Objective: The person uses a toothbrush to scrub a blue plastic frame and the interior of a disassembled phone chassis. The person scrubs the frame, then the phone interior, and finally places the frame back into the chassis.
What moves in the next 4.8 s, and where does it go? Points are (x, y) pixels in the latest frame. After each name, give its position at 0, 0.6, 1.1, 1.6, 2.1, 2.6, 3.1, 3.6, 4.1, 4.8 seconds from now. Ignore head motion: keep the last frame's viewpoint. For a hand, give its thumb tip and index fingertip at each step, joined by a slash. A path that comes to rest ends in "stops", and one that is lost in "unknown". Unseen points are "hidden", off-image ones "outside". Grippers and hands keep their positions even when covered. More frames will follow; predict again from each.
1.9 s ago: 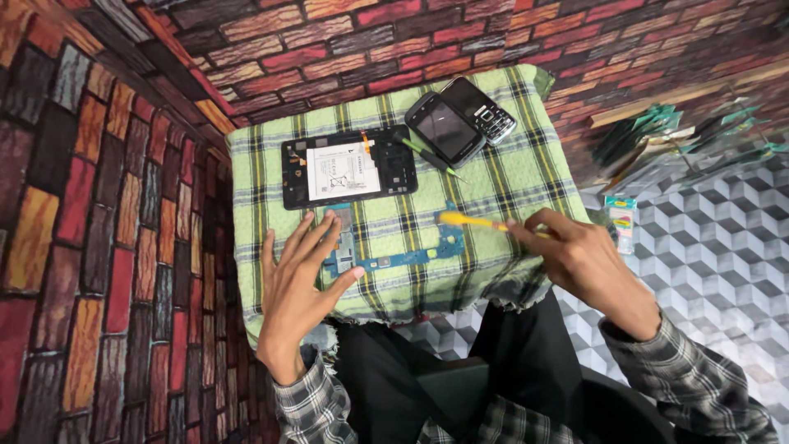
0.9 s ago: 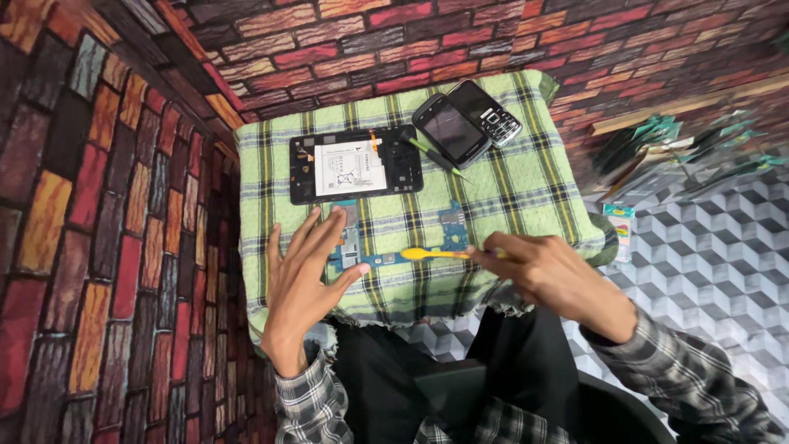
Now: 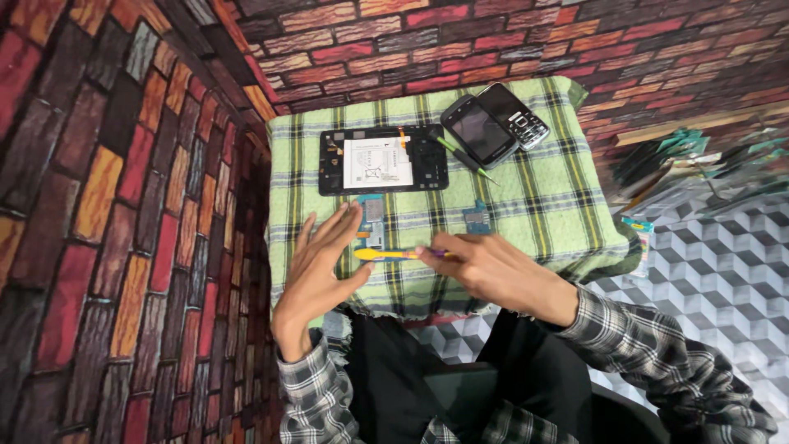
yellow toothbrush: (406, 255) (423, 200) (398, 233) (429, 241) (464, 265) (422, 269) (507, 256) (517, 265) (494, 252) (499, 278)
left hand: (369, 269)/(359, 205) (383, 267)/(354, 198) (380, 264)/(342, 188) (381, 265)/(344, 189) (370, 269)/(351, 207) (364, 270)/(347, 211) (365, 269)/(343, 203) (366, 272)/(346, 211) (366, 271)/(353, 223) (371, 271)/(356, 226)
right hand: (467, 265)/(418, 244) (480, 231)/(432, 204) (455, 254)/(413, 223) (492, 269)/(443, 235) (517, 300)/(476, 262) (482, 300)/(439, 266) (558, 285)/(517, 257) (565, 309)/(530, 268) (524, 304)/(507, 259) (531, 331)/(512, 286)

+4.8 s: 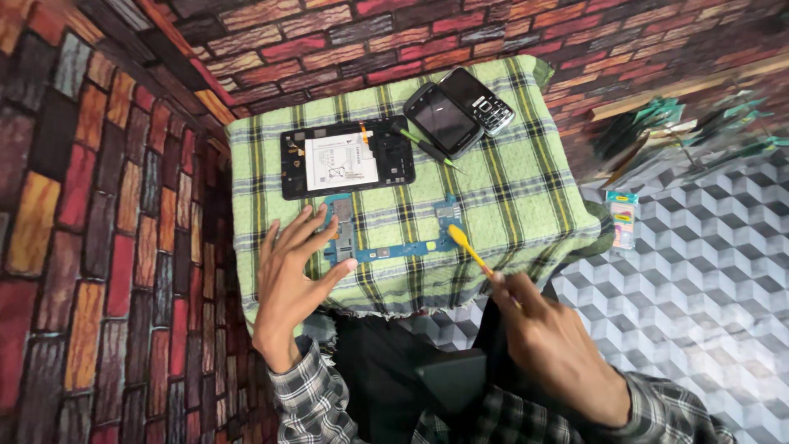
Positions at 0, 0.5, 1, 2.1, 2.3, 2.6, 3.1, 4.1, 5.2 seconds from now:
yellow toothbrush: (483, 265) (481, 252) (474, 226) (464, 230) (470, 261) (468, 241) (471, 258) (468, 272) (431, 280)
right hand: (518, 315)/(496, 272) (513, 309)/(493, 262) (499, 277)/(484, 235) (493, 284)/(475, 237) (504, 317)/(481, 268) (498, 294)/(480, 248) (499, 312)/(482, 266) (501, 327)/(482, 280) (477, 335)/(447, 285)

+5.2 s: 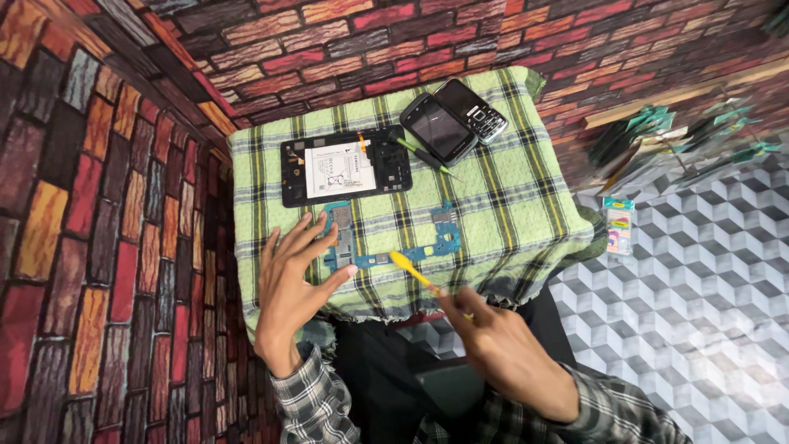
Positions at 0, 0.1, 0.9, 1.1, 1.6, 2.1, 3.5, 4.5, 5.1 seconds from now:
yellow toothbrush: (430, 286) (417, 283) (372, 261) (363, 256) (363, 226) (462, 230) (448, 167) (411, 241) (400, 240)
blue U-shaped circuit board frame: (398, 257) (398, 257) (398, 257) (398, 257) (398, 257) (398, 257) (395, 218) (417, 216) (420, 214)
left hand: (355, 275)/(336, 232) (354, 274)/(337, 231) (356, 273)/(326, 211) (359, 271)/(320, 204) (364, 272)/(329, 208) (371, 290)/(341, 222) (330, 226)/(322, 204) (381, 281)/(337, 194) (388, 283)/(338, 195)
right hand: (476, 341)/(445, 292) (465, 339)/(434, 289) (417, 314)/(389, 265) (404, 303)/(378, 256) (400, 259)/(372, 223) (463, 256)/(473, 235) (447, 193)/(450, 188) (430, 265)/(412, 222) (445, 270)/(406, 230)

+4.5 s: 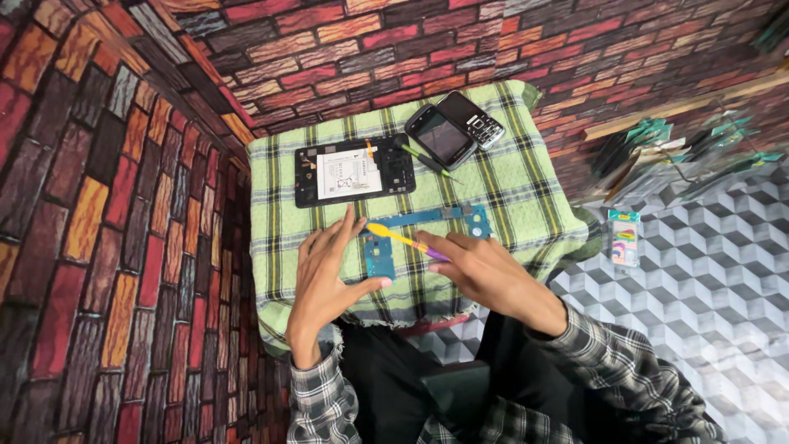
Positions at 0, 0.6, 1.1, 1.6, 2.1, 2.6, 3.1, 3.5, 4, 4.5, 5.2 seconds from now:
yellow toothbrush: (417, 245) (406, 245) (448, 243) (489, 235) (477, 241) (480, 231) (521, 237) (529, 242) (531, 258) (509, 227) (504, 192)
blue U-shaped circuit board frame: (420, 217) (424, 216) (424, 216) (424, 216) (424, 216) (424, 216) (424, 216) (424, 216) (424, 216) (424, 216) (432, 197)
left hand: (388, 286)/(347, 201) (394, 288)/(347, 202) (393, 289)/(365, 224) (392, 291)/(369, 232) (390, 292)/(366, 234) (389, 290)/(368, 232) (394, 291)/(371, 238) (394, 287)/(368, 237) (398, 285)/(371, 239) (401, 276)/(368, 225) (395, 247)/(377, 206)
right hand: (435, 269)/(417, 228) (449, 275)/(412, 236) (482, 275)/(454, 236) (524, 275)/(498, 229) (517, 291)/(485, 234) (522, 266)/(487, 231) (553, 278)/(532, 235) (561, 284)/(537, 244) (565, 301)/(541, 259) (512, 254)/(533, 239) (515, 214)/(523, 201)

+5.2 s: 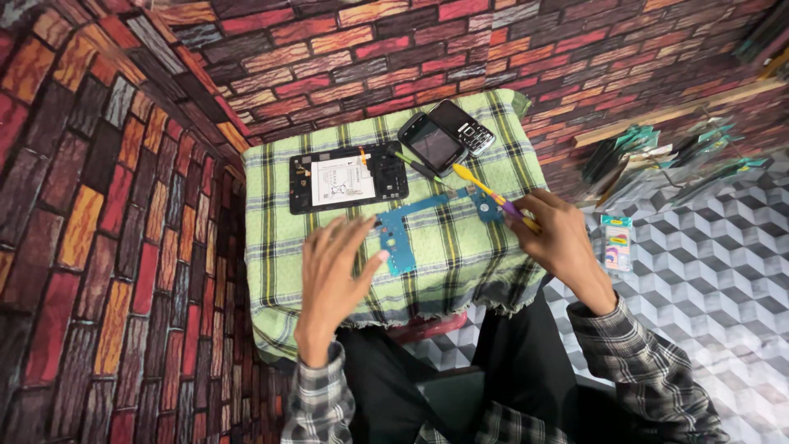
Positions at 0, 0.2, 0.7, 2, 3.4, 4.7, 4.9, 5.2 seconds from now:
yellow toothbrush: (497, 199) (495, 197) (491, 197) (488, 194) (404, 229) (400, 292) (405, 281) (396, 292)
black phone chassis with white battery: (348, 179) (348, 179) (347, 182) (312, 147) (310, 212) (305, 215) stops
left hand: (390, 253)/(372, 213) (368, 218)/(349, 176) (370, 203)/(334, 133) (284, 135)/(301, 117) (306, 226)/(305, 204) (304, 232)/(301, 212) (302, 229)/(299, 205) (300, 231)/(293, 212)
right hand: (509, 220)/(516, 207) (508, 221)/(513, 206) (500, 221)/(507, 207) (501, 221)/(505, 208) (386, 256)/(394, 242) (418, 312)/(413, 303) (418, 304)/(419, 289) (406, 310)/(408, 296)

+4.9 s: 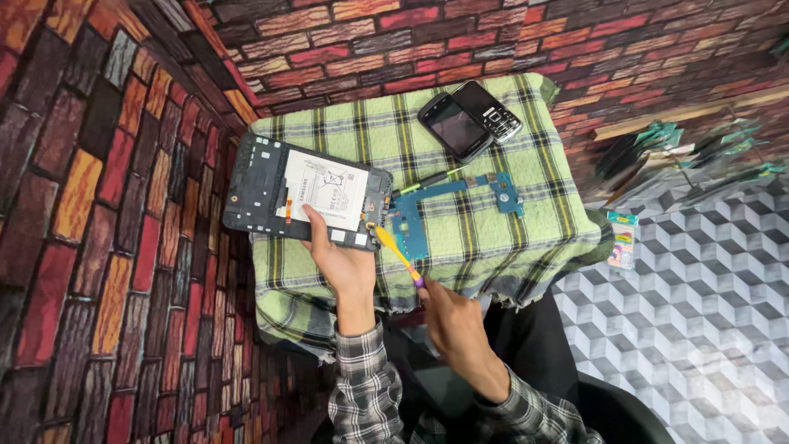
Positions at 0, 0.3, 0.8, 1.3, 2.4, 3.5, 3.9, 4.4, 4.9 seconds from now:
yellow toothbrush: (409, 268) (399, 277) (405, 262) (426, 238) (424, 267) (429, 262) (453, 244) (430, 285) (527, 266)
black phone chassis with white battery: (309, 194) (306, 195) (309, 193) (318, 192) (326, 189) (329, 191) (329, 192) (329, 200) (352, 234)
left hand: (307, 208)/(304, 182) (305, 210)/(297, 189) (303, 208)/(302, 181) (307, 204)/(317, 176) (315, 204)/(318, 175) (312, 203)/(326, 176) (311, 205)/(328, 176) (304, 215)/(324, 184) (321, 240)/(353, 216)
right hand: (421, 291)/(422, 276) (409, 297)/(411, 283) (414, 290)/(418, 276) (438, 270)/(436, 258) (464, 283)/(449, 258) (455, 285)/(451, 261) (471, 269)/(469, 248) (452, 300)/(449, 282) (526, 286)/(509, 293)

